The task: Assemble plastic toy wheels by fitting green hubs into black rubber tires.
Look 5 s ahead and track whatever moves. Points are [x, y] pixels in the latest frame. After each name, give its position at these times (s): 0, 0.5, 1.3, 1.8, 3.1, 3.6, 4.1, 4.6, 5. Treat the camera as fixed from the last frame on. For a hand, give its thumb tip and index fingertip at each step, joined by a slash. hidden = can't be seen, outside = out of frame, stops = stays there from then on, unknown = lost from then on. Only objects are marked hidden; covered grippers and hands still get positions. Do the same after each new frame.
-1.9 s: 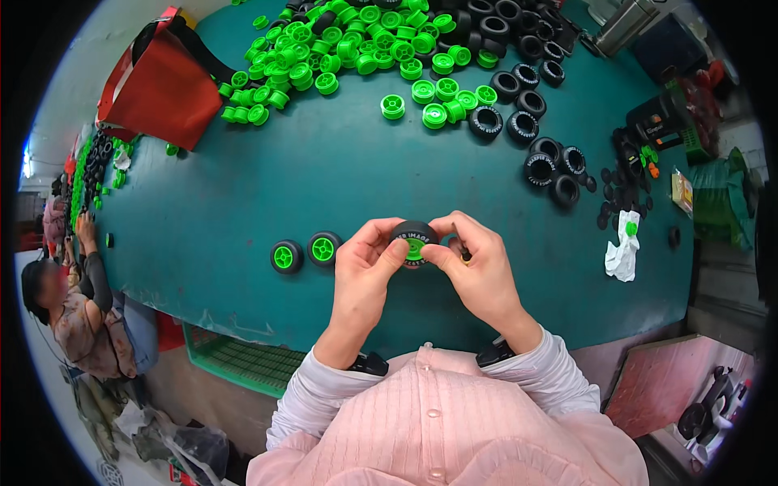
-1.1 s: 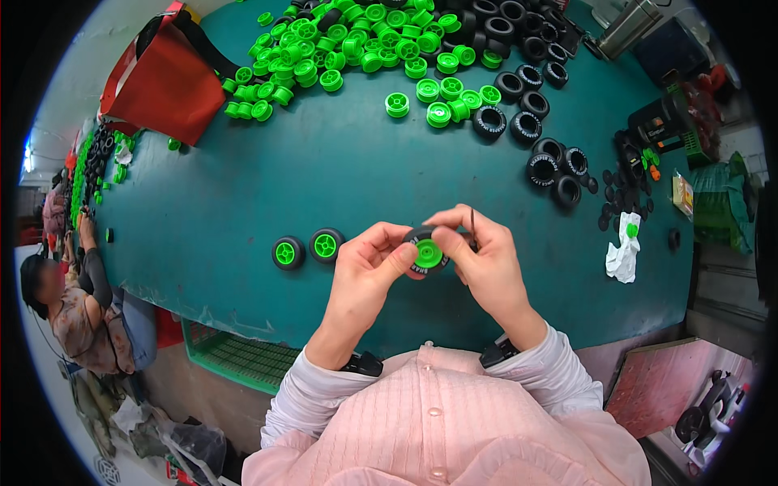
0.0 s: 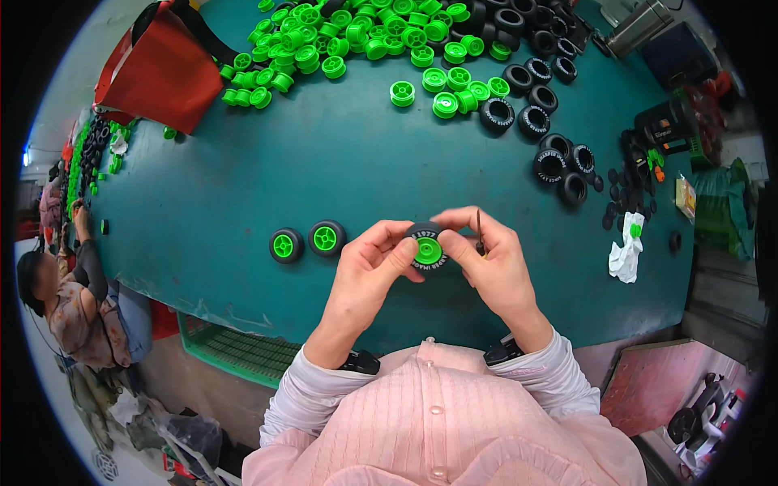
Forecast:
black toy wheel with green hub: [425, 248] [422, 248] [408, 234] [384, 227] [392, 226] [389, 220] [399, 224] [395, 230] [404, 224]
small yellow-handled pry tool: [480, 238] [479, 249] [470, 258] [430, 224] [413, 230] [408, 224] hidden hidden hidden
left hand: [415, 242]/[422, 230] [409, 244]/[416, 230] [400, 232]/[407, 197] [384, 221]/[385, 194] [400, 229]/[404, 201] [399, 228]/[387, 189] [402, 231]/[403, 188] [411, 241]/[413, 204] [415, 231]/[410, 194]
right hand: [438, 241]/[442, 227] [436, 252]/[440, 238] [422, 251]/[427, 233] [434, 229]/[436, 221] [422, 237]/[432, 240] [415, 226]/[412, 213] [418, 229]/[415, 206] [424, 237]/[413, 216] [428, 232]/[428, 203]

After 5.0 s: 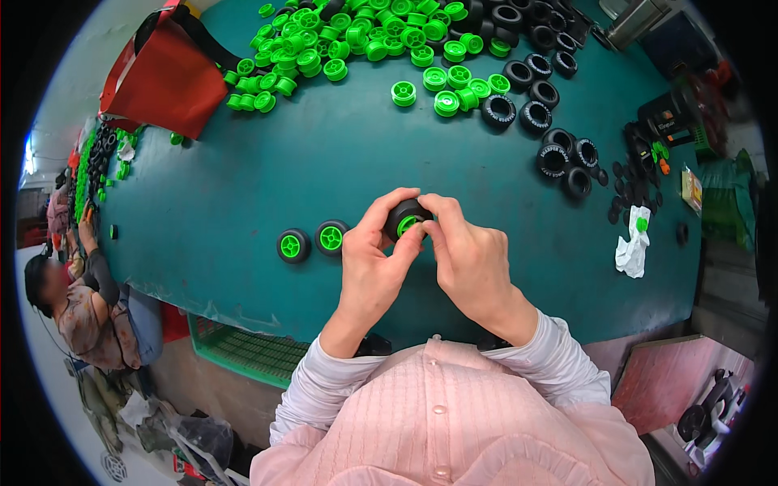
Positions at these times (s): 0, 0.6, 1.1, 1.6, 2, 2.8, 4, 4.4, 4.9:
black toy wheel with green hub: [407, 221] [409, 219] [410, 217] [407, 221] [406, 222] [426, 236] [422, 247] [422, 240] [414, 238]
small yellow-handled pry tool: hidden hidden hidden hidden [469, 236] [475, 267] hidden [473, 283] [478, 288]
left hand: [418, 228]/[413, 192] [421, 227]/[412, 188] [424, 222]/[411, 178] [417, 232]/[419, 197] [411, 215]/[413, 188] [406, 230]/[420, 213] [415, 241]/[420, 221] [397, 232]/[413, 219] [429, 273]/[401, 205]
right hand: [431, 229]/[430, 200] [432, 224]/[432, 201] [438, 223]/[436, 199] [428, 235]/[425, 200] [427, 234]/[437, 211] [437, 226]/[437, 227] [426, 239]/[436, 246] [438, 229]/[435, 248] [440, 242]/[432, 226]

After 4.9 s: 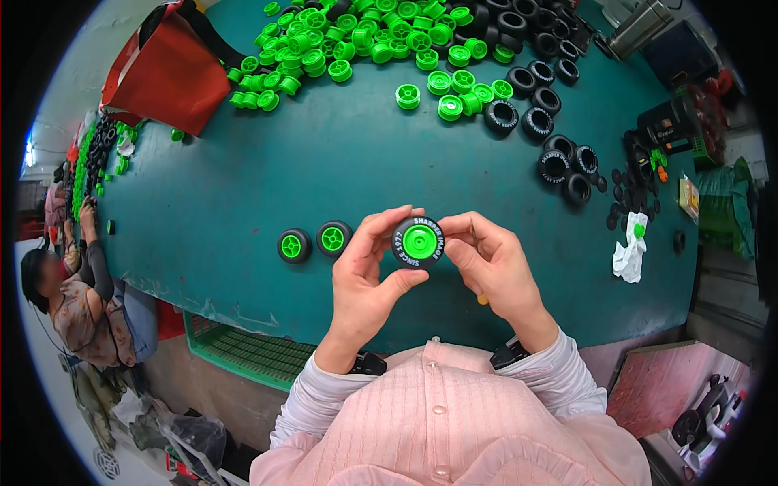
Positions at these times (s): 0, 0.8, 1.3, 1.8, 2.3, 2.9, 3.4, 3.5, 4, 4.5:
black toy wheel with green hub: [418, 241] [418, 244] [427, 267] [325, 274] stops
small yellow-handled pry tool: [480, 292] [479, 285] [519, 226] [548, 177] [554, 154] [560, 132] [520, 136] [517, 153] [505, 201] [520, 215]
black rubber tire with white lettering: [553, 166] [553, 166] [553, 166] [557, 166] [525, 175] [458, 223] stops
black rubber tire with white lettering: [501, 117] [501, 117] [501, 117] [501, 117] [501, 117] [501, 117] [497, 148] [496, 155] [490, 190] [491, 184]
bunch of green plastic hubs: [466, 95] [466, 95] [466, 95] [466, 95] [466, 95] [466, 95] [439, 132] [436, 153] [434, 173] [434, 173]
left hand: [432, 275]/[406, 207] [432, 275]/[406, 213] [426, 265]/[431, 249] [314, 264]/[292, 253] [399, 246]/[395, 230] [415, 200]/[409, 159] [428, 160]/[431, 102] [425, 186]/[423, 126] [403, 240]/[387, 177] [419, 226]/[405, 198]
right hand: [443, 245]/[436, 230] [444, 248]/[439, 232] [433, 274]/[440, 254] [524, 176]/[545, 155] [513, 192]/[521, 172] [506, 96]/[501, 76] [456, 128]/[445, 115] [455, 152]/[442, 138] [492, 206]/[503, 190] [482, 230]/[495, 201]

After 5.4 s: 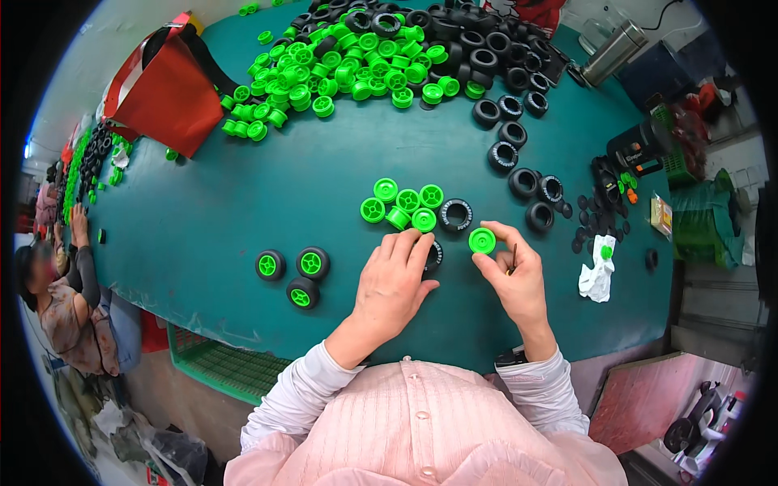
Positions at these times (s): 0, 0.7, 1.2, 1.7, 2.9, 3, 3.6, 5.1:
black rubber tire with white lettering: [432, 255] [382, 269] [381, 272] [380, 269] [395, 250] [380, 257] stops
green plastic hub: [483, 241] [403, 268] [396, 278] [395, 275] [397, 243] [383, 261] hidden [383, 276]
left hand: [428, 280]/[434, 236] [369, 266]/[389, 244] [372, 268]/[388, 250] [387, 277]/[394, 252] [382, 260]/[381, 238] [380, 261]/[379, 235] [389, 274]/[382, 253] [381, 266]/[381, 244]
right hand: [475, 259]/[481, 228] [391, 288]/[401, 252] [393, 293]/[401, 257] [394, 291]/[401, 259] [393, 275]/[401, 254] [387, 279]/[393, 257] [388, 259]/[399, 248] [389, 268]/[396, 251]

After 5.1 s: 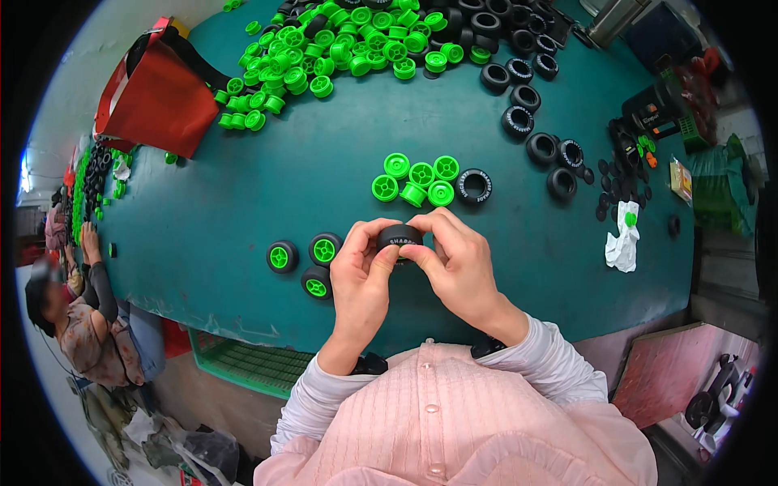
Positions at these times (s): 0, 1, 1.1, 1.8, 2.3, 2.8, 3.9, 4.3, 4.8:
black rubber tire with white lettering: [400, 242] [408, 243] [409, 241] [403, 240] [407, 244] [415, 245] [408, 243] [408, 237] [410, 249]
green plastic hub: [401, 256] [412, 256] [411, 251] [405, 251] [408, 248] [416, 254] [410, 249] [408, 240] [411, 256]
right hand: [407, 247]/[413, 229] [406, 240]/[420, 231] [407, 232]/[419, 226] [411, 244]/[418, 230] [418, 235]/[420, 238] [419, 245]/[427, 232] [420, 252]/[433, 235] [421, 236]/[424, 229] [421, 253]/[426, 241]

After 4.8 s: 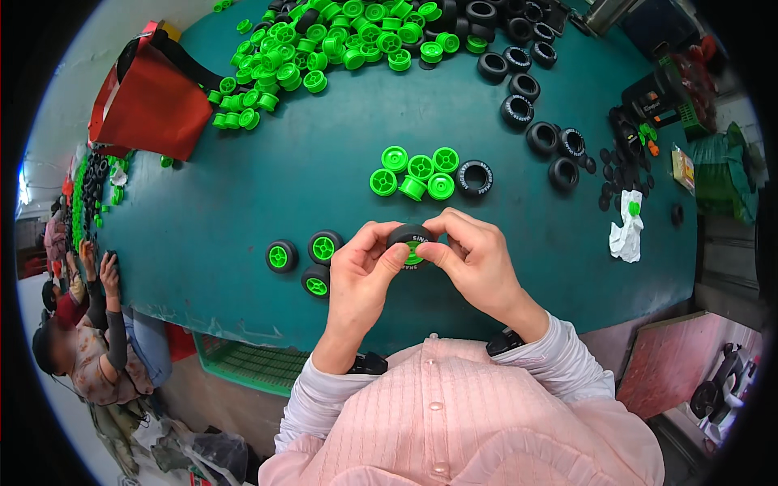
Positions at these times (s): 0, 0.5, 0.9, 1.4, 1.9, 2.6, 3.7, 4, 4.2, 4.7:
small yellow-handled pry tool: hidden hidden hidden [466, 241] [476, 239] [473, 237] [404, 239] stops
black rubber tire with white lettering: [411, 245] [413, 243] [409, 252] [418, 248] [415, 248] [413, 240] [384, 237] stops
green plastic hub: [412, 253] [413, 247] [409, 258] [419, 250] [415, 250] [414, 244] [384, 243] stops
left hand: [403, 246]/[407, 229] [397, 238]/[402, 222] [395, 244]/[402, 234] [398, 244]/[408, 233] [399, 244]/[408, 236] [401, 244]/[405, 229] [390, 241]/[380, 206] stops

